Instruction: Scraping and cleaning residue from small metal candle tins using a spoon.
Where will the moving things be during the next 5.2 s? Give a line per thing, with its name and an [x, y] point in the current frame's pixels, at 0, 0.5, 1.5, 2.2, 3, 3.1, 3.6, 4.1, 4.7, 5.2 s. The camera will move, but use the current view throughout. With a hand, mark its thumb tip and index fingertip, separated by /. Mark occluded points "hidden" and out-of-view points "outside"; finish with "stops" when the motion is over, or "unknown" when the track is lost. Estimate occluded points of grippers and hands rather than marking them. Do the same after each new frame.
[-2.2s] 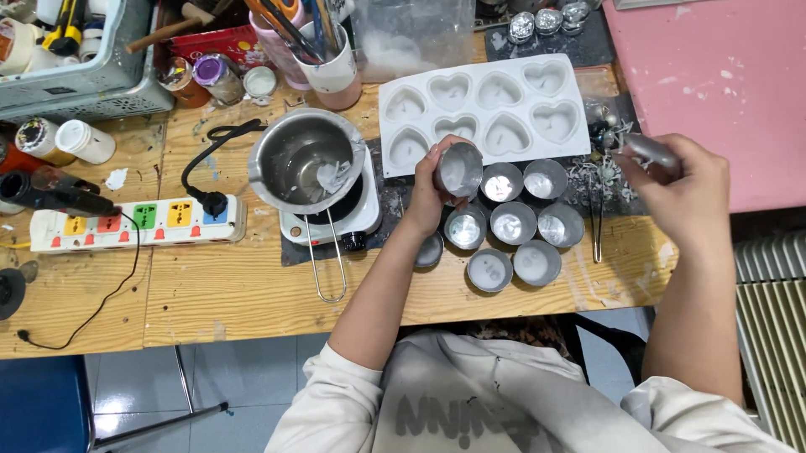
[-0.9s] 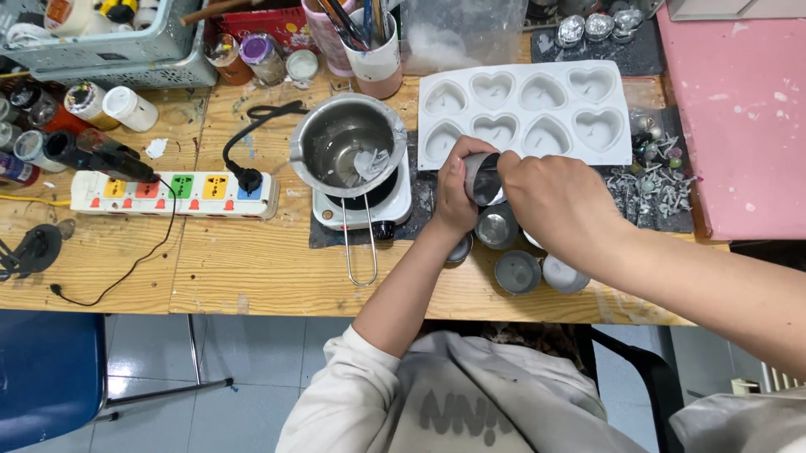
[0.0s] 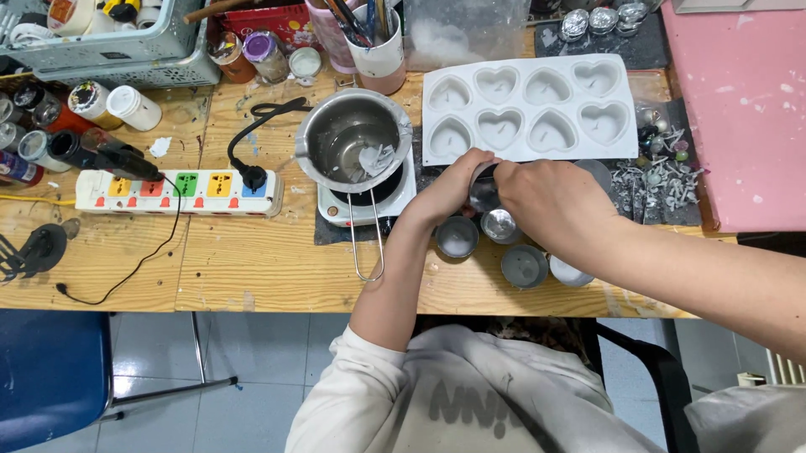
metal spoon: [490, 175] [503, 169] [384, 105] [488, 133] [485, 149] [488, 148] [475, 149] [478, 154] [485, 167] [492, 153]
small metal candle tin: [486, 185] [495, 175] [479, 158] [467, 150] [483, 150] [482, 148] [474, 154] [481, 158] [487, 175] [489, 164]
left hand: [486, 151]/[500, 179] [483, 145]/[501, 163] [449, 135]/[474, 138] [433, 138]/[468, 133] [453, 129]/[501, 141] [449, 129]/[494, 136] [442, 135]/[480, 136] [459, 132]/[483, 160] [478, 148]/[477, 183] [460, 141]/[494, 142]
right hand: [524, 189]/[527, 188] [526, 185]/[523, 186] [380, 128]/[424, 113] [499, 139]/[524, 127] [517, 152]/[514, 132] [535, 149]/[528, 140] [512, 157]/[516, 156] [514, 162]/[518, 159] [524, 175]/[527, 172] [535, 161]/[538, 163]

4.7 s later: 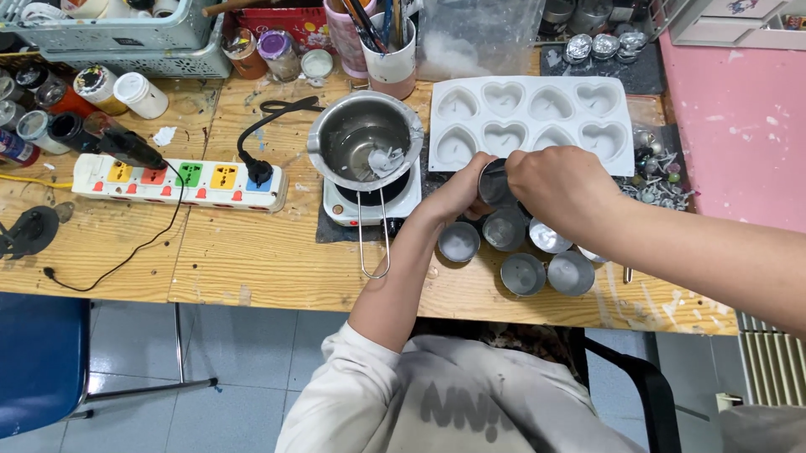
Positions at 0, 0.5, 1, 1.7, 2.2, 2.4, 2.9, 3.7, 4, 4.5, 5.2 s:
metal spoon: [500, 172] [508, 158] [501, 164] [510, 171] [553, 184] [460, 111] [417, 98] [497, 142] [497, 151] [505, 156] [441, 103]
small metal candle tin: [497, 182] [500, 172] [492, 169] [505, 173] [488, 157] [493, 162] [494, 161] [483, 156] [482, 162] [487, 165] [498, 161]
left hand: [490, 156]/[487, 189] [474, 147]/[506, 151] [465, 151]/[499, 151] [489, 143]/[512, 161] [452, 139]/[486, 140] [470, 147]/[488, 157] [469, 138]/[496, 158] [457, 153]/[483, 136] [452, 149]/[483, 148] [459, 144]/[492, 147] [468, 141]/[491, 164]
right hand: [537, 182]/[540, 180] [549, 169]/[551, 171] [534, 184]/[534, 184] [528, 185]/[528, 185] [498, 160]/[523, 191] [452, 124]/[479, 149] [414, 111]/[453, 97] [531, 154]/[535, 153] [522, 160]/[528, 161] [502, 166]/[532, 173] [430, 118]/[456, 113]

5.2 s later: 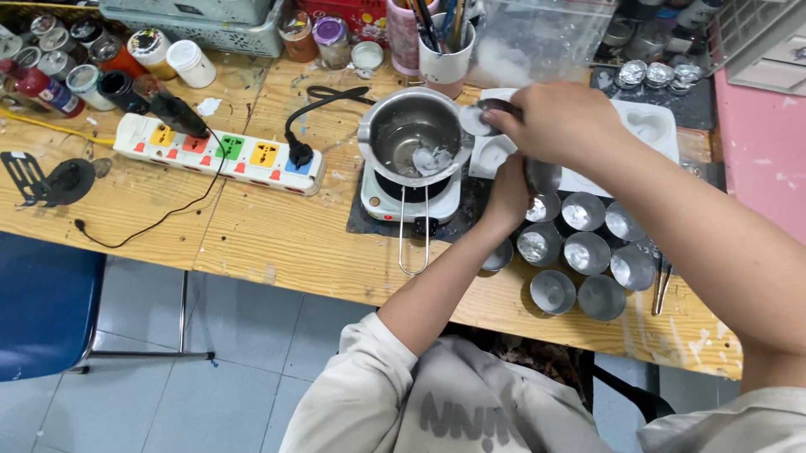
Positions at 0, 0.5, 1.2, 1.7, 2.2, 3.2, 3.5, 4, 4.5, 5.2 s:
metal spoon: [502, 107] [475, 98] [489, 88] [491, 117] [469, 128] [732, 228] [730, 274] [719, 285] [702, 283] [701, 279]
small metal candle tin: [543, 174] [552, 180] [556, 180] [560, 191] [562, 198] [549, 181] [501, 205] [490, 203] stops
left hand: [516, 150]/[535, 176] [523, 150]/[535, 180] [534, 156]/[554, 168] [541, 158]/[552, 183] [545, 168]/[548, 190] [571, 202]/[553, 149] [527, 226]/[500, 184] [533, 233]/[524, 209] [545, 272]/[547, 249] [528, 214]/[531, 217]
right hand: [490, 121]/[514, 120] [466, 133]/[513, 102] [485, 114]/[521, 93] [511, 123]/[508, 115] [487, 136]/[484, 132] [731, 239]/[718, 243] [729, 284]/[710, 273] [718, 297]/[701, 286] [701, 294]/[687, 282] [701, 290]/[687, 279]

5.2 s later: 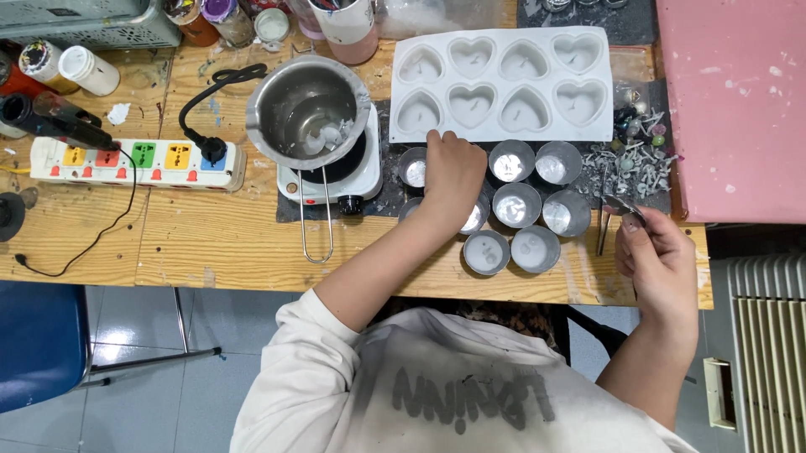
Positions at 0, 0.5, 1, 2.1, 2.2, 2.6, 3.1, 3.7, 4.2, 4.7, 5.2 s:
metal spoon: [627, 210] [630, 210] [618, 185] [641, 180] [641, 178] [536, 167] [472, 134] [450, 130] [435, 143] [436, 158] [436, 149]
small metal candle tin: [485, 253] [485, 253] [485, 253] [492, 183] [497, 165] [485, 149] [470, 150] [456, 152] [435, 152] [435, 159] [427, 147]
left hand: [455, 170]/[459, 173] [444, 151]/[450, 138] [325, 126]/[316, 106] [507, 219]/[497, 159] [514, 196]/[499, 133] [509, 185]/[489, 123] [434, 137]/[471, 120] [412, 122]/[449, 119] [393, 135]/[432, 130] [393, 134]/[432, 136] [379, 139]/[422, 125]
right hand: [627, 221]/[615, 212] [629, 222]/[614, 214] [622, 206]/[622, 183] [634, 204]/[652, 176] [639, 197]/[654, 171] [559, 166]/[557, 156] [519, 156]/[514, 145] [490, 154]/[486, 146] [472, 165]/[469, 152] [447, 174]/[460, 175] [425, 166]/[444, 186]

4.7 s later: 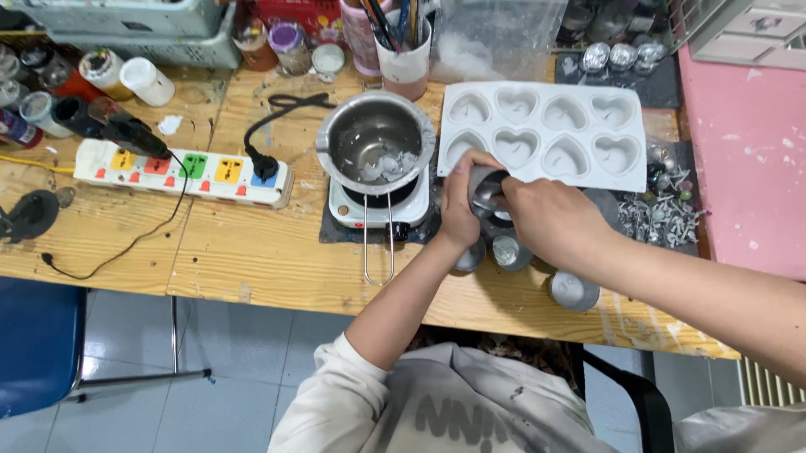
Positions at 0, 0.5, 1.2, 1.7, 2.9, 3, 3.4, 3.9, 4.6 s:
metal spoon: [496, 189] [497, 180] [407, 111] [507, 157] [499, 193] [501, 193] [502, 186] [470, 113] [478, 128]
small metal candle tin: [487, 190] [484, 177] [509, 186] [502, 174] [494, 190] [497, 192] [494, 183] [506, 177] [500, 171]
left hand: [459, 163]/[492, 168] [450, 165]/[487, 157] [470, 154]/[500, 157] [465, 153]/[498, 149] [465, 163]/[501, 174] [467, 169]/[500, 172] [467, 160]/[500, 164] [469, 161]/[495, 149] [467, 153]/[502, 148]
right hand: [506, 204]/[518, 206] [485, 195]/[500, 216] [400, 126]/[445, 109] [537, 161]/[550, 154] [530, 210]/[524, 208] [530, 210]/[525, 209] [499, 197]/[518, 212] [462, 131]/[493, 135] [489, 134]/[504, 120]

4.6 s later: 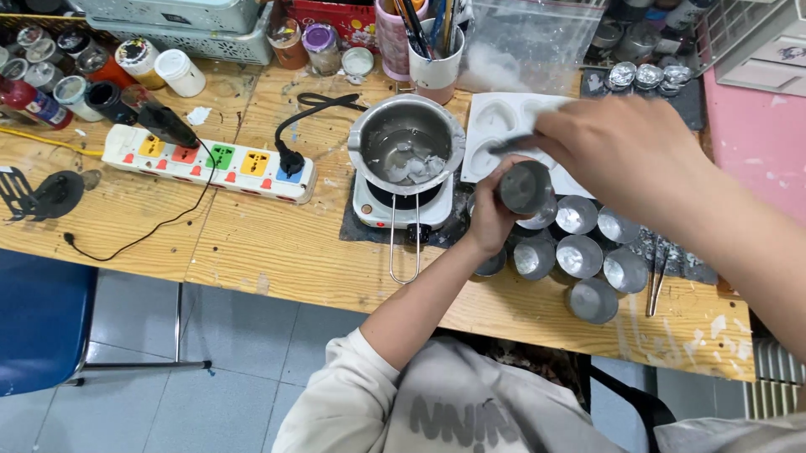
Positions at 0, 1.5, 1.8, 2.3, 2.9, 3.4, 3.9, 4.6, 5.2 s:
metal spoon: [520, 143] [527, 198] [528, 206] [521, 210] [520, 204] [585, 224] [458, 115] [538, 148] [523, 197]
small metal candle tin: [525, 187] [522, 204] [525, 213] [517, 210] [521, 203] [522, 192] [521, 188] [520, 192] [515, 199]
left hand: [497, 167]/[531, 165] [507, 171]/[534, 196] [515, 182]/[542, 195] [496, 180]/[524, 192] [503, 173]/[528, 196] [499, 172]/[527, 173] [491, 162]/[519, 168] [493, 165]/[531, 171] [486, 172]/[522, 183]
right hand: [532, 150]/[547, 137] [559, 218]/[557, 219] [557, 226]/[560, 228] [548, 228]/[544, 230] [549, 227]/[544, 227] [533, 199]/[546, 228] [455, 126]/[498, 129] [559, 153]/[575, 148] [556, 213]/[560, 210]

